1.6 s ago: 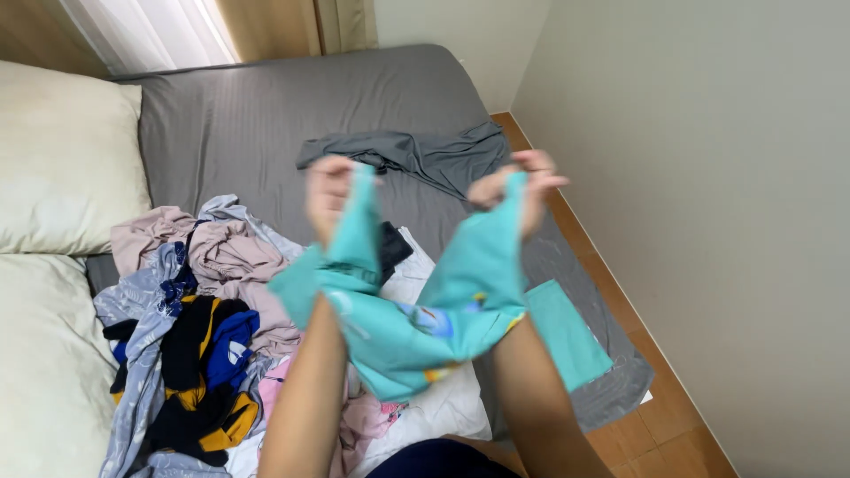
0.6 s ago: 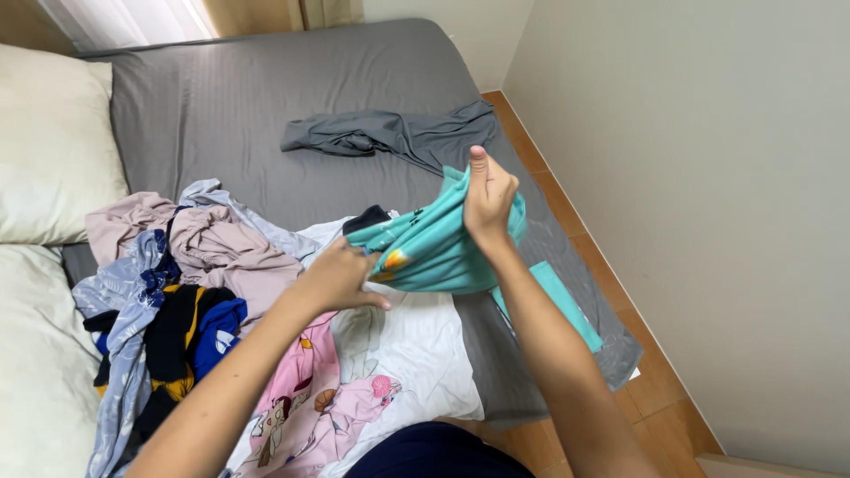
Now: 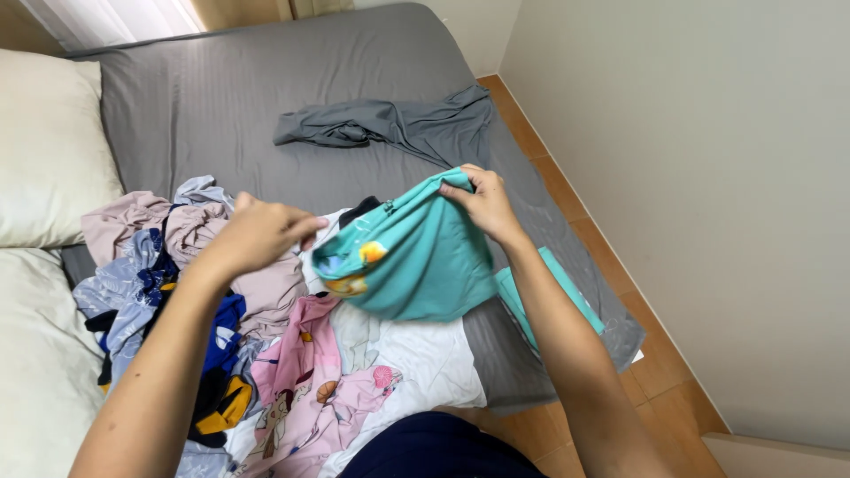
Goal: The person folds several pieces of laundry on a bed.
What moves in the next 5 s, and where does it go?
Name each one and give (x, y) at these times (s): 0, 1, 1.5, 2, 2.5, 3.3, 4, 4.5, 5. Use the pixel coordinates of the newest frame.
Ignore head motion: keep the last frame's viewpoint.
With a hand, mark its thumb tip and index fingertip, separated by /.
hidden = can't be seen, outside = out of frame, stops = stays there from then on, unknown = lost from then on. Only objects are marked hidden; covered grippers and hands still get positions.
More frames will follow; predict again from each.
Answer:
teal pillowcase with flower print: (414, 258) (336, 273) (341, 272) (353, 275) (290, 279) (269, 296) (372, 289) (369, 253) (360, 254)
left hand: (322, 245)/(307, 247) (283, 220)/(299, 202) (270, 237)/(285, 222) (273, 244)/(289, 227) (211, 225)/(229, 218) (150, 238)/(167, 231) (253, 329)/(285, 285) (237, 301)/(215, 286) (210, 227)/(188, 213)
right hand: (441, 190)/(441, 182) (444, 277)/(433, 273) (456, 244)/(451, 239) (473, 267)/(462, 263) (419, 287)/(429, 266) (395, 324)/(384, 318) (488, 190)/(489, 182) (511, 158)/(508, 149) (549, 104)/(543, 95)

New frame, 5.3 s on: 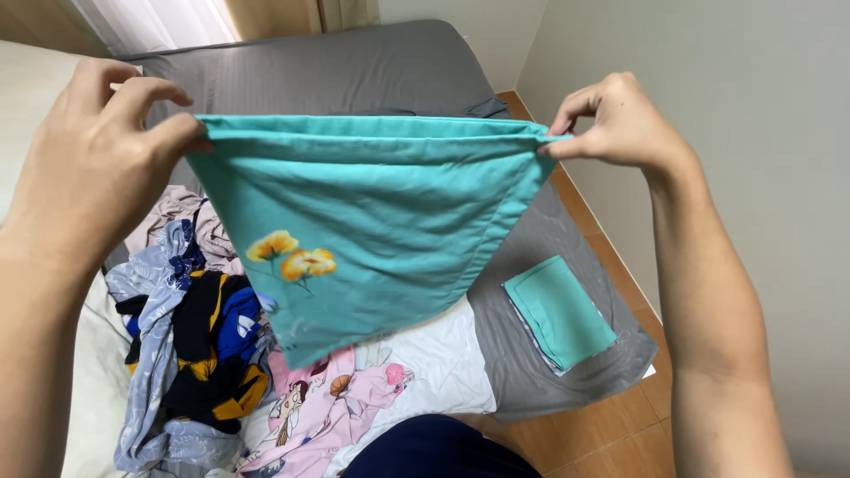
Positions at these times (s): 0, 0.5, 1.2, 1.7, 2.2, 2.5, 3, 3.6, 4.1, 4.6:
teal pillowcase with flower print: (372, 219) (358, 189) (377, 203) (376, 272) (397, 362) (393, 351) (389, 345) (377, 341) (376, 355) (389, 333)
left hand: (181, 135)/(183, 128) (164, 91)/(152, 86) (249, 123)/(240, 111) (234, 363)/(253, 351) (318, 432)/(325, 426) (330, 335)/(329, 334) (330, 330)/(329, 333) (324, 407)/(319, 414) (320, 420)/(307, 419) (334, 410)/(333, 401)
right hand: (550, 146)/(553, 135) (533, 169)/(567, 163) (511, 122)/(515, 109) (550, 305)/(509, 284) (511, 378)/(502, 368) (459, 327)/(456, 323) (456, 332)/(456, 325) (413, 325)/(428, 305) (421, 354)/(438, 330) (350, 383)/(349, 352)

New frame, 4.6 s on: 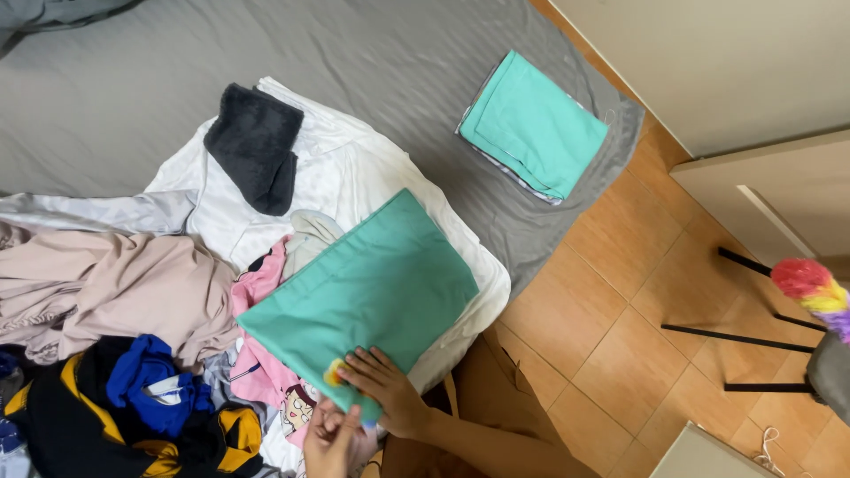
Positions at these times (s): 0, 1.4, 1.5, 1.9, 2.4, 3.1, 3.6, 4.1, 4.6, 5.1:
teal pillowcase with flower print: (361, 295) (447, 265) (460, 244) (502, 180) (439, 270) (433, 267) (432, 266) (426, 266) (427, 268) (483, 213)
left hand: (352, 409)/(342, 394) (410, 233)/(402, 234) (412, 215)/(412, 209) (410, 226)/(399, 210) (388, 274)/(380, 273) (376, 262)/(369, 257) (383, 257)/(370, 249) (410, 266)/(396, 230) (397, 268)/(378, 253) (435, 217)/(433, 189)
right hand: (364, 396)/(341, 369) (489, 298)/(485, 288) (517, 281)/(513, 263) (558, 248)/(568, 228) (492, 299)/(485, 295) (486, 275)/(499, 269) (433, 277)/(448, 245) (440, 275)/(464, 247) (469, 277)/(486, 273) (533, 239)/(530, 227)

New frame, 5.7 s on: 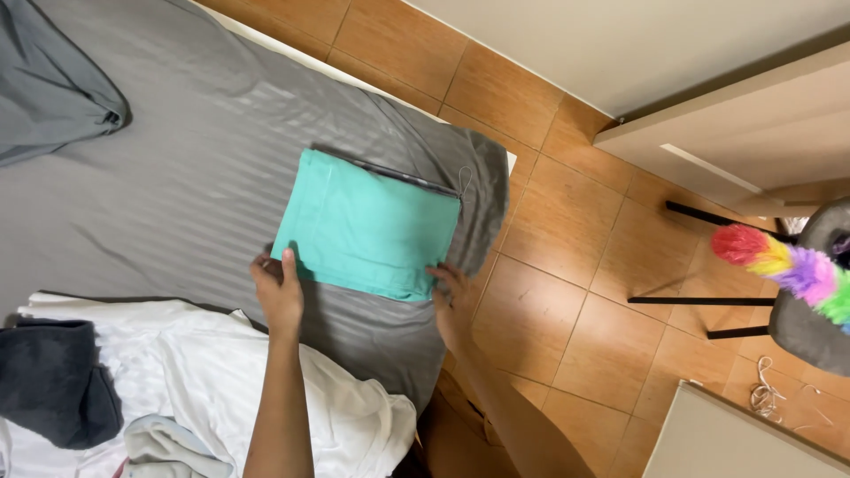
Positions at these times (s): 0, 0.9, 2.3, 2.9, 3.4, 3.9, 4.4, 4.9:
teal pillowcase with flower print: (368, 228) (371, 235) (373, 238) (382, 238) (378, 241) (376, 242) (386, 241) (373, 220)
left hand: (291, 252)/(273, 253) (366, 234)/(357, 198) (422, 305)/(425, 295) (434, 305)/(432, 293) (411, 246)/(399, 198) (384, 230)/(370, 184) (340, 234)/(309, 241) (375, 231)/(350, 196)
right hand: (438, 285)/(431, 269) (394, 249)/(409, 218) (456, 218)/(451, 224) (443, 244)/(454, 217) (434, 268)/(474, 218) (394, 260)/(425, 217) (417, 264)/(465, 248) (401, 248)/(426, 214)

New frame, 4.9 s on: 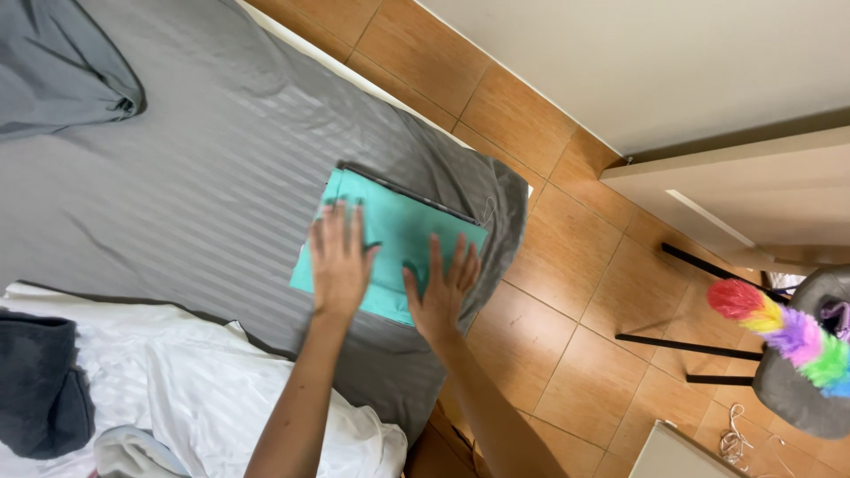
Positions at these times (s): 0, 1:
left hand: (379, 246)/(356, 208) (353, 275)/(320, 228)
right hand: (405, 269)/(437, 238) (389, 285)/(423, 228)

